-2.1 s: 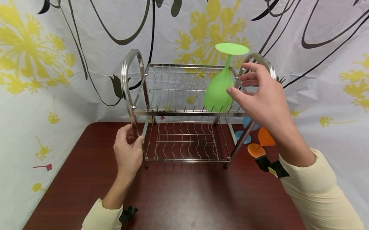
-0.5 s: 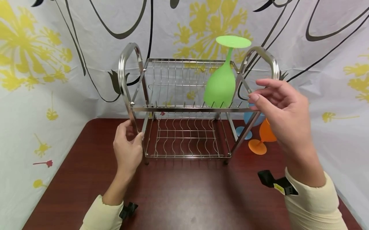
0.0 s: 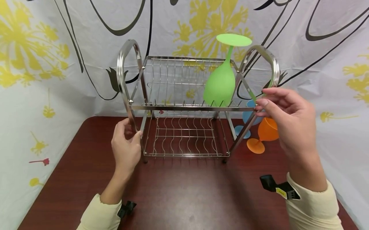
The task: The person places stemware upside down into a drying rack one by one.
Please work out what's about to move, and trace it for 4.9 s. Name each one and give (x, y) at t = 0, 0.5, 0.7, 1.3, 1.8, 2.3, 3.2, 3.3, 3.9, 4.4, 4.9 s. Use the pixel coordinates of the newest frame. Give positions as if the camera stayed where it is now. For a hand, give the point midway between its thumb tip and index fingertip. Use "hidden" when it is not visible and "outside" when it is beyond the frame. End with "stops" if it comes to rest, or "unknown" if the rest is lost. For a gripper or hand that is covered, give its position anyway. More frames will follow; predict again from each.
right hand: (266, 97) (269, 100) (271, 102) (267, 111) (262, 118) (263, 121) (270, 125) (271, 126) (278, 129) (287, 129) (286, 128)

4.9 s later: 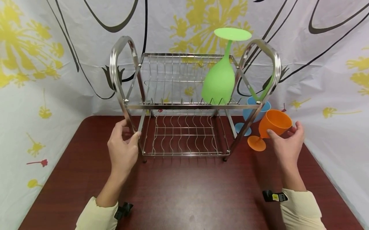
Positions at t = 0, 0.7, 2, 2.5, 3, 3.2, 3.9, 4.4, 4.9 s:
right hand: (288, 125) (283, 122) (285, 122) (284, 121) (282, 120) (283, 120) (284, 125) (283, 128) (282, 132)

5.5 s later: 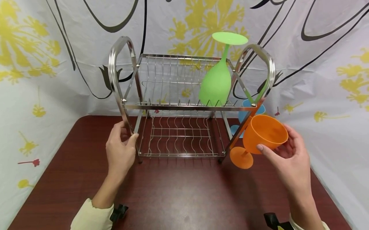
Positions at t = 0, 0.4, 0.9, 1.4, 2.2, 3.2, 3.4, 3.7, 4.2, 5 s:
orange plastic goblet: (262, 135) (260, 136) (255, 137) (245, 138) (221, 136) (207, 138) (205, 139) (202, 141) (192, 148) (188, 149)
left hand: (136, 129) (136, 129) (136, 128) (135, 129) (134, 130) (132, 133) (130, 133) (133, 136) (151, 137) (165, 137)
right hand: (274, 136) (272, 137) (265, 138) (256, 137) (231, 136) (215, 142) (213, 143) (211, 142) (203, 152) (198, 157)

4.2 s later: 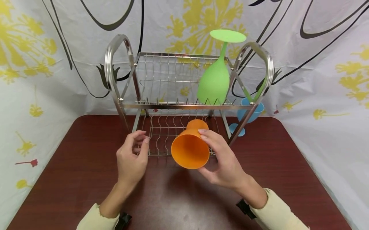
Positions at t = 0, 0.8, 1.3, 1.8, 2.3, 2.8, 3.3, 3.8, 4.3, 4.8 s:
orange plastic goblet: (191, 148) (187, 148) (187, 147) (186, 146) (185, 146) (184, 148) (184, 148) (183, 148) (184, 150) (185, 154)
left hand: (149, 136) (164, 136) (171, 138) (172, 139) (178, 145) (180, 149) (179, 149) (179, 149) (181, 150) (183, 153)
right hand: (201, 151) (197, 156) (197, 158) (195, 158) (193, 162) (192, 164) (195, 160) (197, 159) (195, 153) (194, 152)

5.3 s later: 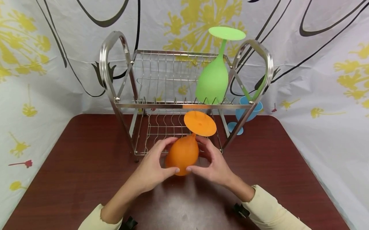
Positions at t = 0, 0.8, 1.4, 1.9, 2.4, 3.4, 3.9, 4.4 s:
orange plastic goblet: (184, 152) (187, 149) (188, 138) (193, 126) (192, 118) (190, 91) (194, 72) (190, 68)
left hand: (182, 154) (169, 147) (155, 140) (143, 137) (132, 133) (128, 125) stops
right hand: (193, 152) (196, 151) (199, 140) (203, 128) (205, 117) (203, 89) (203, 71) (196, 62)

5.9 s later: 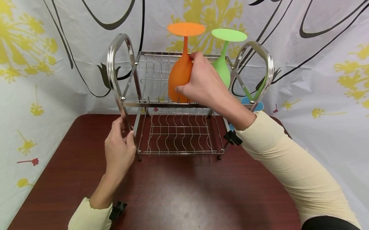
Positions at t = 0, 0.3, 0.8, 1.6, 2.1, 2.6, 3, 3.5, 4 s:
right hand: (187, 71) (190, 72) (192, 73) (196, 66) (201, 67) (209, 76) (218, 83) (234, 91) (240, 100)

